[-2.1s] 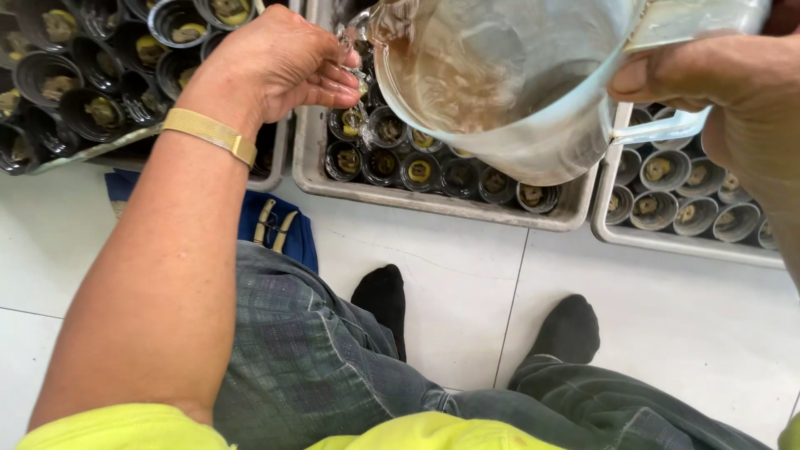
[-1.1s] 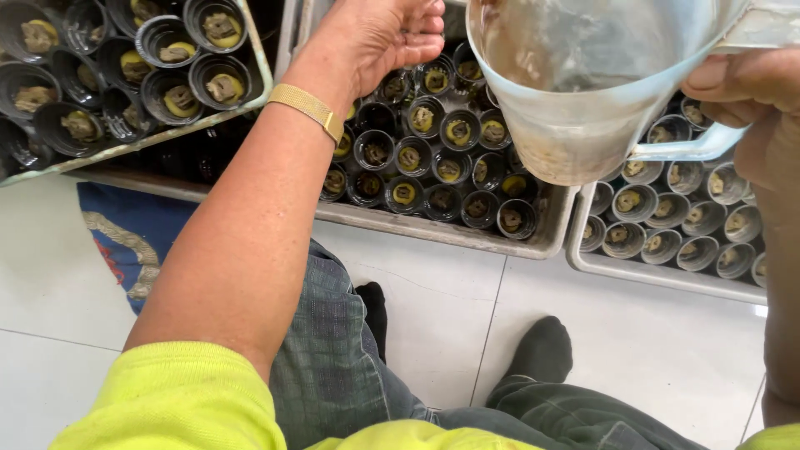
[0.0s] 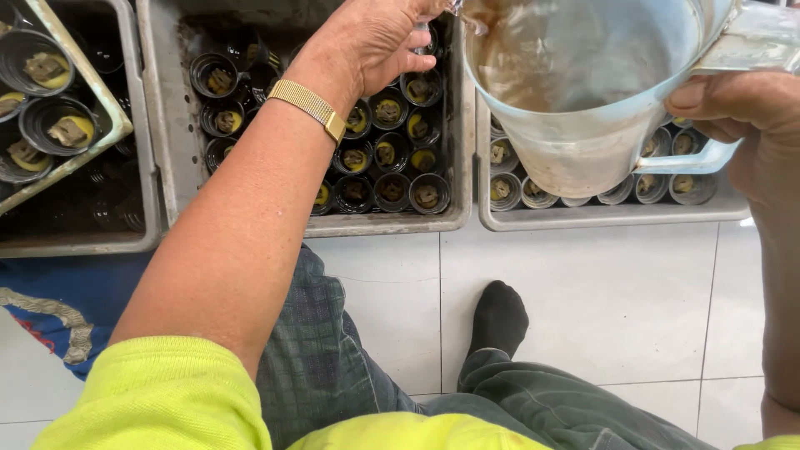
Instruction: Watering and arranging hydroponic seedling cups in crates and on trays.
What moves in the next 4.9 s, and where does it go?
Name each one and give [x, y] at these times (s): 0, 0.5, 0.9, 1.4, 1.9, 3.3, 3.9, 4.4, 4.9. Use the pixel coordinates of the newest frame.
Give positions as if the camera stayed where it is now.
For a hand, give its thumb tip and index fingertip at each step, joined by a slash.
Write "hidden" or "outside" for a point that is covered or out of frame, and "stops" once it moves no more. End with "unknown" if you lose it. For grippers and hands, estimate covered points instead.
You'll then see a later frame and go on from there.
translucent plastic pitcher with blue handle: [590, 81] [601, 92] [596, 91] [592, 97] [582, 102] [400, 72] [372, 35] [344, 48] [368, 70]
left hand: outside/[450, 7] [452, 1]/[450, 15] [453, 3]/outside [439, 22]/[437, 19] [458, 17]/[454, 33] [275, 36]/[272, 69] outside outside outside/[229, 34]
right hand: [694, 104]/[686, 96] [706, 117]/[702, 111] [704, 108]/[706, 113] [695, 107]/[705, 128] [680, 129]/[673, 105] [466, 63]/[482, 32] [434, 14]/outside [393, 18]/outside [426, 52]/[426, 23]

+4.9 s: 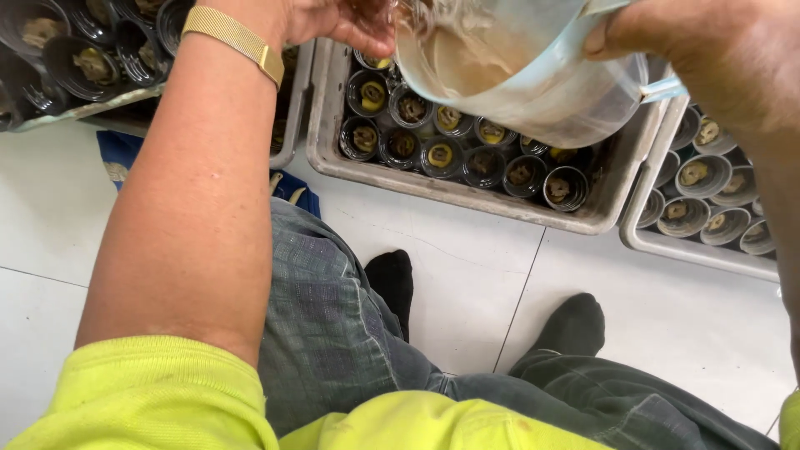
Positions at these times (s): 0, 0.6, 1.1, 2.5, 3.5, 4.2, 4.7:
translucent plastic pitcher with blue handle: [525, 56] [538, 110] [584, 138] [748, 148] [751, 88] [608, 63] [525, 74]
left hand: outside/[388, 4] [403, 104]/[401, 111] [434, 126]/[440, 116] [573, 41]/[566, 41] outside outside [418, 50]/[422, 57]
right hand: [601, 44]/[604, 15] [605, 128]/[614, 88] [658, 166]/[672, 114] outside outside [683, 57]/[707, 13] [564, 85]/[585, 67]

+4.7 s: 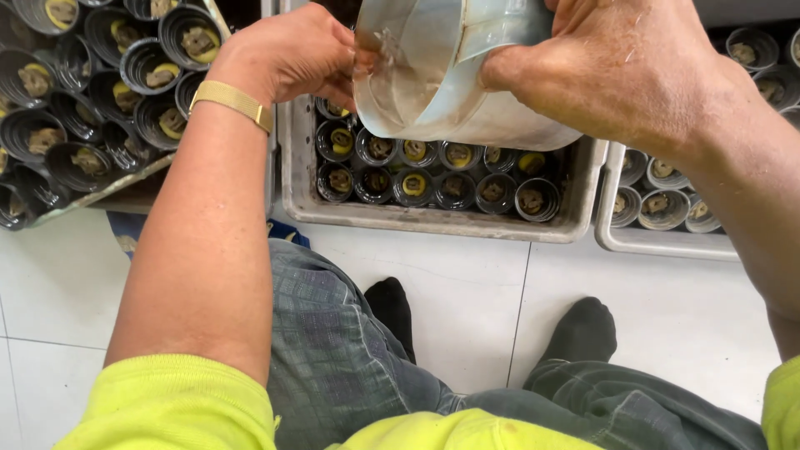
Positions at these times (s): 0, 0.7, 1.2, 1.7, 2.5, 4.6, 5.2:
translucent plastic pitcher with blue handle: [456, 72] [454, 100] [502, 108] [546, 125] [635, 148] [534, 76] [443, 90]
left hand: [368, 64]/[374, 70] [348, 120]/[363, 120] [393, 138]/[397, 135] [432, 147]/[421, 147] [489, 185]/[502, 181] [444, 14]/[456, 15] [345, 47]/[345, 58]
right hand: [491, 78]/[510, 58] [504, 123]/[502, 90] [555, 138]/[549, 89] [596, 163]/[591, 109] [687, 185]/[709, 145] [601, 21]/[598, 13] [460, 58]/[472, 50]

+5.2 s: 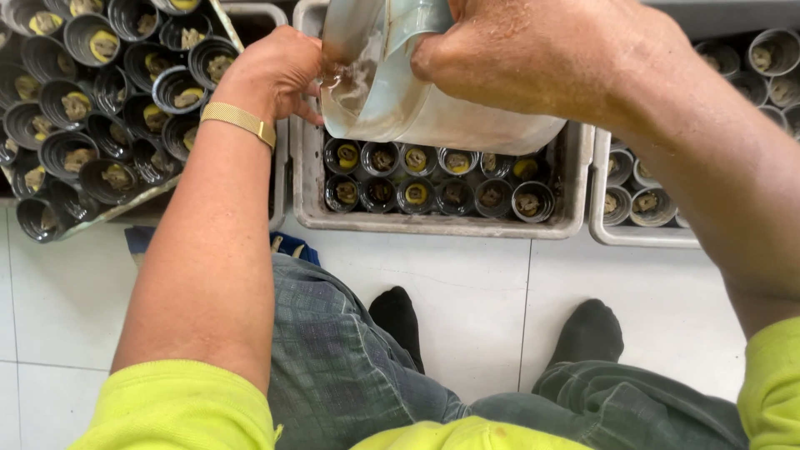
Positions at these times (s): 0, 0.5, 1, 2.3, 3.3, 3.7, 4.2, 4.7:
translucent plastic pitcher with blue handle: [425, 85] [436, 105] [556, 107] outside outside outside [619, 277] [619, 277]
left hand: [331, 46]/[332, 56] [363, 105]/[360, 118] [392, 97]/[411, 68] [336, 54]/[336, 34] [349, 55]/[349, 45] [282, 96]/[282, 87] [284, 88]/[290, 84] [333, 63]/[325, 52]
right hand: [439, 52]/[452, 44] [468, 82]/[482, 56] [696, 96]/[710, 61] outside outside [777, 384]/[773, 383] [407, 61]/[422, 53] [428, 55]/[421, 53]

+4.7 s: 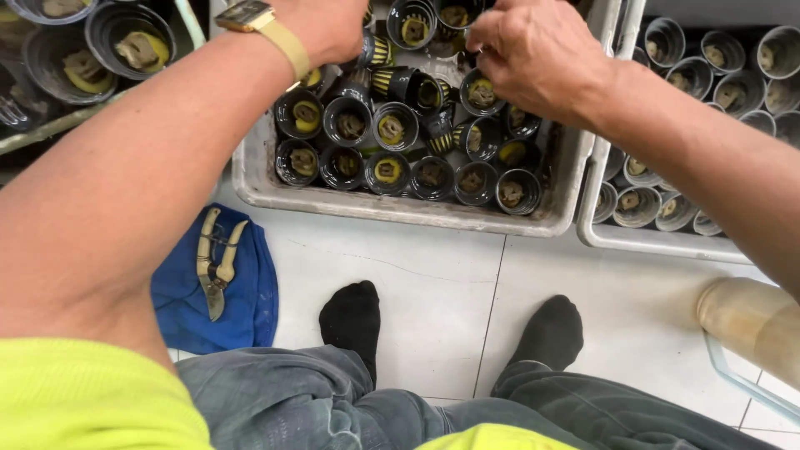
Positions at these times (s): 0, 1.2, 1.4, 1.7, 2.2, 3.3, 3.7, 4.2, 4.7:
black seedling cup with yellow sponge: [429, 94] [435, 85] [434, 88] [441, 90] [441, 86] [442, 92] [442, 90] [445, 89] [436, 91]
left hand: [357, 37]/[347, 21] [418, 69]/[415, 52] [422, 72]/[423, 51] [431, 70]/[437, 66] [430, 55]/[431, 63] [434, 64]/[423, 69] [429, 63]/[423, 64] [429, 59]/[428, 65] [430, 67]/[423, 52]
right hand: [493, 48]/[480, 45] [460, 123]/[465, 120] [461, 123]/[460, 121] [453, 131]/[452, 130] [456, 147]/[456, 149] [469, 163]/[461, 152] [467, 163]/[468, 156] [482, 150]/[483, 147] [473, 86]/[458, 68]

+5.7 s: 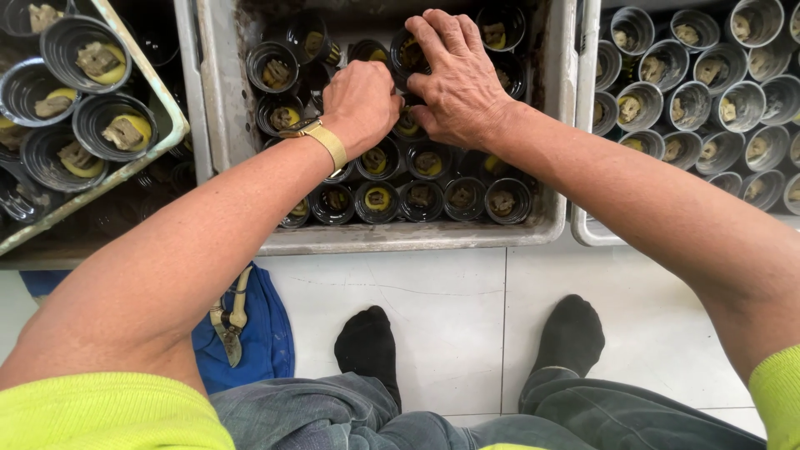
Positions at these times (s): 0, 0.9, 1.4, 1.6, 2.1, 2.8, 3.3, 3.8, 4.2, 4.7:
black seedling cup with yellow sponge: [406, 119] [383, 115] [388, 105] [385, 98] [383, 103] hidden hidden hidden hidden hidden
black seedling cup with yellow sponge: [429, 160] [429, 160] [411, 153] [415, 148] [447, 146] stops
black seedling cup with yellow sponge: [457, 110] [457, 110] [457, 110] [457, 110] [452, 102] [442, 107] [439, 106] [432, 94] stops
left hand: [398, 101]/[384, 97] [368, 103]/[375, 102] [372, 89]/[376, 94] [371, 82]/[368, 85] [368, 101]/[370, 93] [399, 141]/[386, 121] [387, 129]/[396, 110] stops
right hand: [418, 112]/[423, 91] [432, 97]/[424, 80] [420, 151]/[417, 144] [426, 144]/[423, 145] [450, 134]/[433, 138] [446, 125]/[428, 129] [466, 127]/[453, 120] [449, 122]/[447, 121] [458, 111]/[450, 107] [450, 114]/[447, 110]

